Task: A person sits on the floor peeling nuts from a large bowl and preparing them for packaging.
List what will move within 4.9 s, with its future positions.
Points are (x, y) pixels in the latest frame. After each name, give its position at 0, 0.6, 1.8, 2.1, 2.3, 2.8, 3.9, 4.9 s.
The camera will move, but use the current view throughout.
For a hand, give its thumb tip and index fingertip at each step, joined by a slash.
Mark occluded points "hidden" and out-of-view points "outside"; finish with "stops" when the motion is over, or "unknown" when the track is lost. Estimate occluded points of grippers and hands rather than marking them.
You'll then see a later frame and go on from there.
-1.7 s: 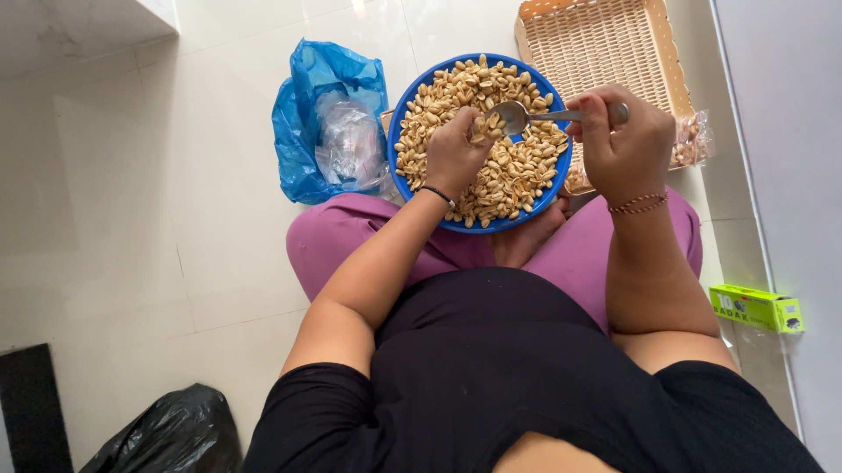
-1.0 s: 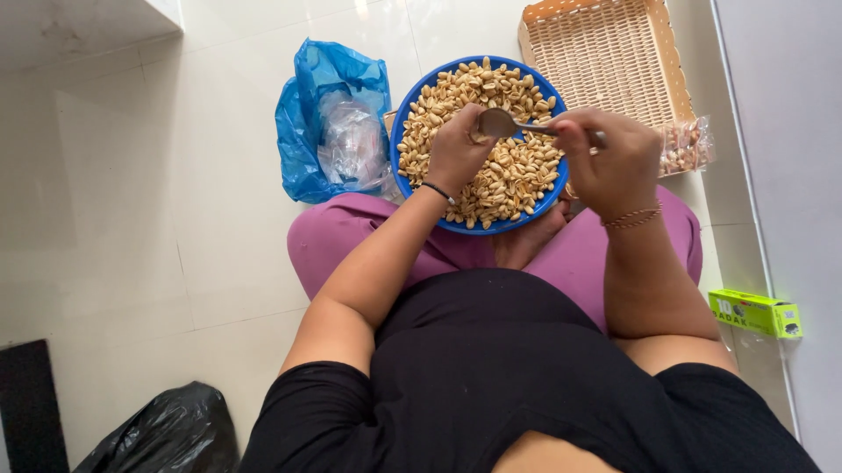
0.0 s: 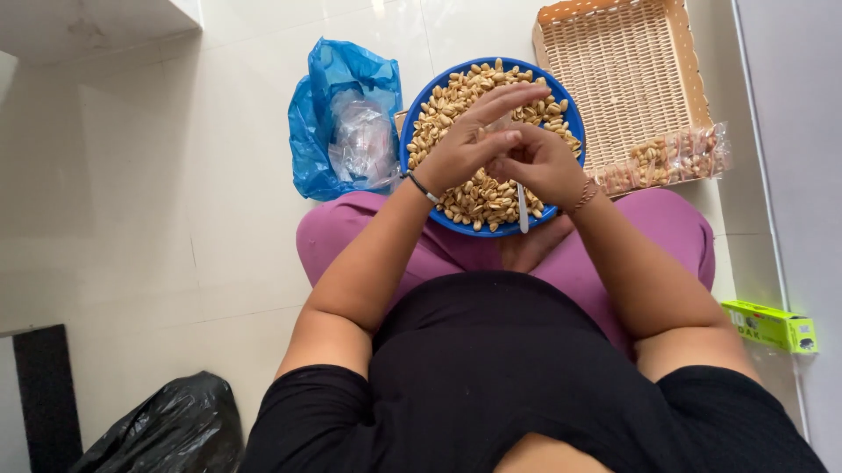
small clear plastic pouch: (497, 142) (497, 135) (497, 133) (503, 135) (503, 137) (505, 137) (501, 144) (496, 166)
left hand: (519, 140)/(543, 95) (505, 145)/(496, 118) (502, 136)/(502, 118) (503, 152)/(504, 130) (510, 150)/(508, 132) (506, 148)/(504, 126) (509, 141)/(510, 132) (493, 143)/(501, 147)
right hand: (494, 168)/(490, 146) (503, 146)/(511, 114) (509, 135)/(517, 136) (516, 140)/(526, 127) (512, 140)/(518, 130) (509, 140)/(509, 123) (513, 146)/(517, 140) (505, 161)/(505, 150)

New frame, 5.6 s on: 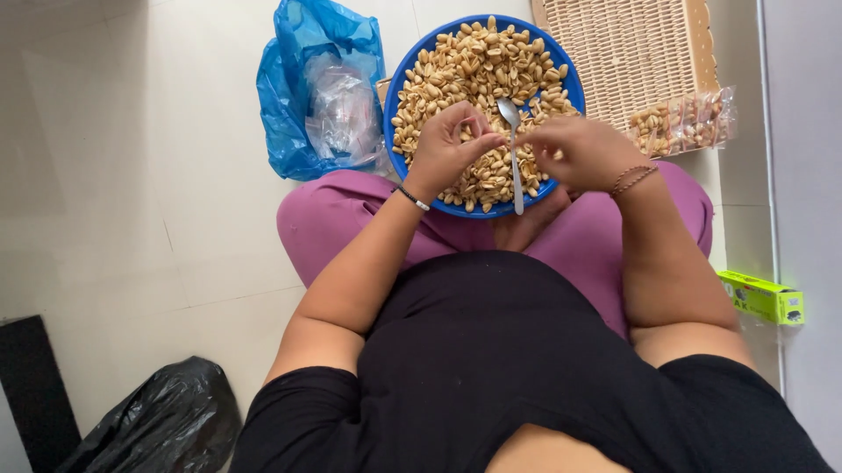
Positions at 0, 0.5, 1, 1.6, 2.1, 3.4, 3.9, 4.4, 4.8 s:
metal spoon: (514, 155) (519, 137) (572, 97) (590, 90) (597, 96) (517, 145) stops
small clear plastic pouch: (471, 134) (453, 128) (463, 129) (483, 122) (485, 106) (453, 105) (460, 112) (470, 116) (470, 105)
left hand: (507, 138)/(481, 140) (484, 119)/(463, 128) (491, 127)/(474, 127) (494, 121)/(484, 114) (513, 116)/(496, 107) (478, 135)/(468, 80) (463, 96)/(469, 93) (476, 135)/(486, 91) (478, 126)/(478, 96)
right hand: (539, 154)/(528, 143) (519, 190)/(519, 171) (636, 64)/(597, 86) (677, 37)/(629, 69) (700, 66)/(653, 86) (469, 100)/(476, 98) (480, 101)/(480, 97) (484, 110)/(486, 110) (480, 112)/(491, 94)

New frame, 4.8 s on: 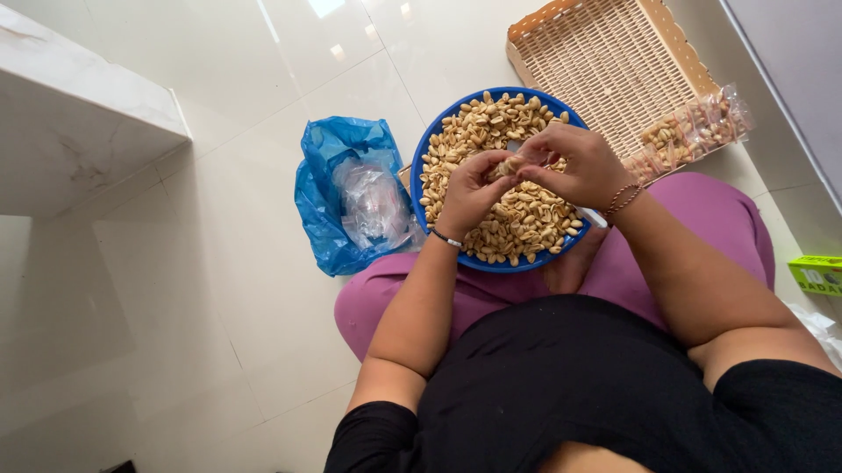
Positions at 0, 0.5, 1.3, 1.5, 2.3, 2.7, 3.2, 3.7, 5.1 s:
small clear plastic pouch: (509, 167) (516, 170) (526, 175) (529, 170) (524, 181) (521, 180) (524, 180) (525, 172) (522, 165)
left hand: (519, 181)/(513, 157) (520, 185)/(517, 159) (516, 182)/(519, 154) (532, 190)/(527, 165) (519, 186)/(520, 155) (533, 200)/(531, 169) (521, 185)/(518, 154) (523, 183)/(528, 164) (520, 179)/(517, 150)
right hand: (521, 171)/(526, 155) (522, 176)/(523, 156) (534, 180)/(527, 162) (532, 181)/(534, 158) (533, 185)/(529, 172) (526, 178)/(543, 178) (547, 177)/(524, 161) (541, 175)/(544, 161) (532, 177)/(538, 166)

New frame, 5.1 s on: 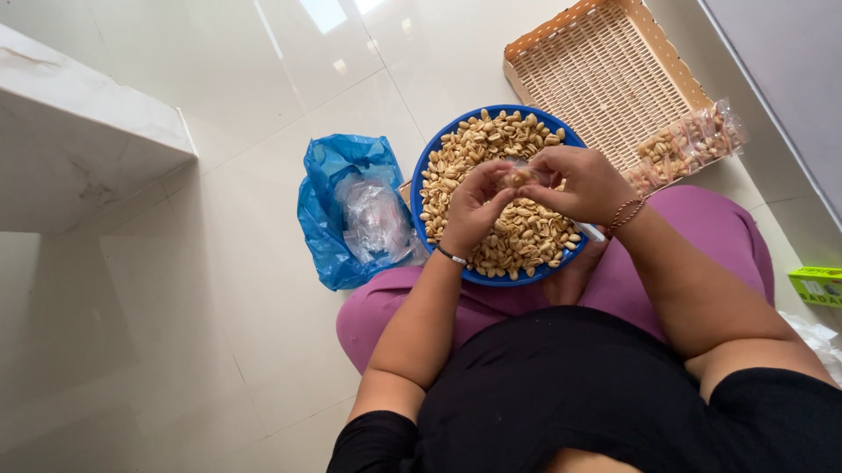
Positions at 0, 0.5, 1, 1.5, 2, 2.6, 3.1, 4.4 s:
small clear plastic pouch: (517, 177) (523, 187) (537, 180) (724, 85) (671, 139) (633, 155) (597, 173) (597, 173)
small clear plastic pouch: hidden hidden hidden hidden hidden hidden (361, 207) (433, 166)
left hand: (516, 191)/(512, 164) (512, 197)/(513, 167) (525, 199)/(523, 183) (474, 174)/(468, 156) (468, 178)/(464, 162) (423, 171)/(417, 160) (375, 222)/(374, 218) (432, 176)/(400, 162)
right hand: (527, 190)/(532, 178) (531, 191)/(524, 180) (526, 195)/(524, 176) (723, 89)/(723, 86) (653, 144)/(658, 134) (648, 133)/(648, 123) (615, 117)/(613, 113) (461, 203)/(450, 187)

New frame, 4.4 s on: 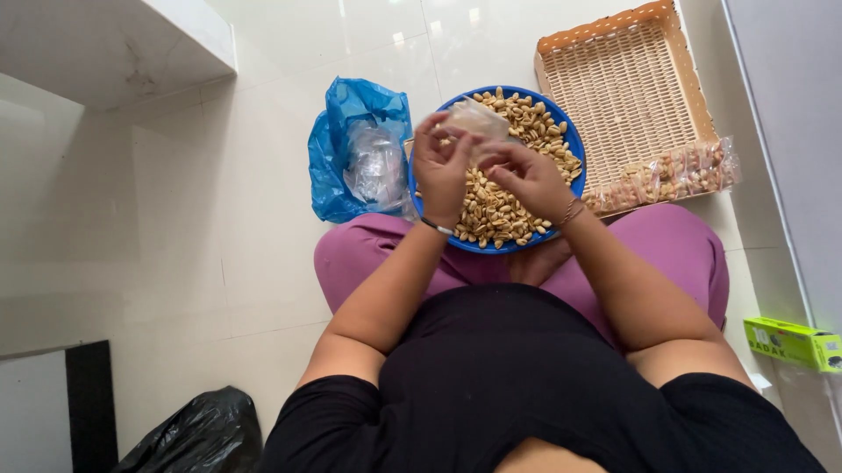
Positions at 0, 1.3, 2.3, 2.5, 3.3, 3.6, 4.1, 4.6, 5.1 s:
metal spoon: (537, 187) (537, 187) (537, 187) (537, 187) (537, 187) (538, 183) (549, 160) (588, 130) (572, 138)
small clear plastic pouch: (474, 126) (499, 183) (505, 199) (501, 207) (462, 189) (447, 183) (381, 147) (490, 183) (473, 176)
flat empty clear plastic pouch: hidden hidden hidden hidden hidden (471, 183) (425, 190) stops
left hand: (470, 135)/(443, 112) (494, 188)/(495, 192) (518, 200)/(517, 174) (522, 198)/(516, 179) (489, 183)/(474, 180) (473, 174)/(454, 175) (395, 132)/(387, 132) (521, 187)/(509, 177) (500, 175)/(487, 171)
right hand: (490, 172)/(483, 153) (510, 181)/(519, 180) (513, 199)/(513, 198) (517, 203)/(518, 203) (564, 200)/(585, 191) (554, 239)/(571, 217) (589, 186)/(579, 183) (637, 107)/(628, 117) (611, 112)/(597, 126)

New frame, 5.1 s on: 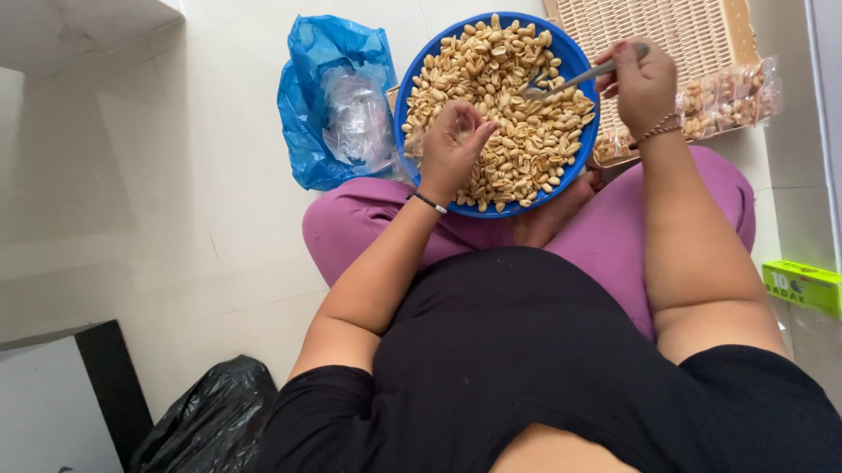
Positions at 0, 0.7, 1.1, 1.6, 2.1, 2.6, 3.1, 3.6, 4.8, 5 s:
metal spoon: (579, 79) (599, 76) (538, 107) (531, 115) (581, 82) (548, 94) (580, 73) (576, 94) (543, 127) (551, 128)
small clear plastic pouch: (464, 130) (481, 120) (493, 118) (488, 116) (468, 114) (467, 118) (471, 119) (500, 120) stops
left hand: (494, 127)/(479, 123) (492, 113)/(481, 108) (502, 125)/(495, 95) (502, 115)/(492, 97) (500, 109)/(478, 105) (498, 108)/(478, 95) (491, 110)/(476, 102) (510, 120)/(507, 104) stops
right hand: (622, 39)/(604, 58) (701, 20)/(679, 29) (583, 73)/(573, 87) (582, 84)/(580, 88) (651, 39)/(636, 55) (588, 56)/(574, 74) (669, 22)/(645, 38) (650, 42)/(640, 53) (581, 110)/(583, 106) (603, 107)/(605, 108)

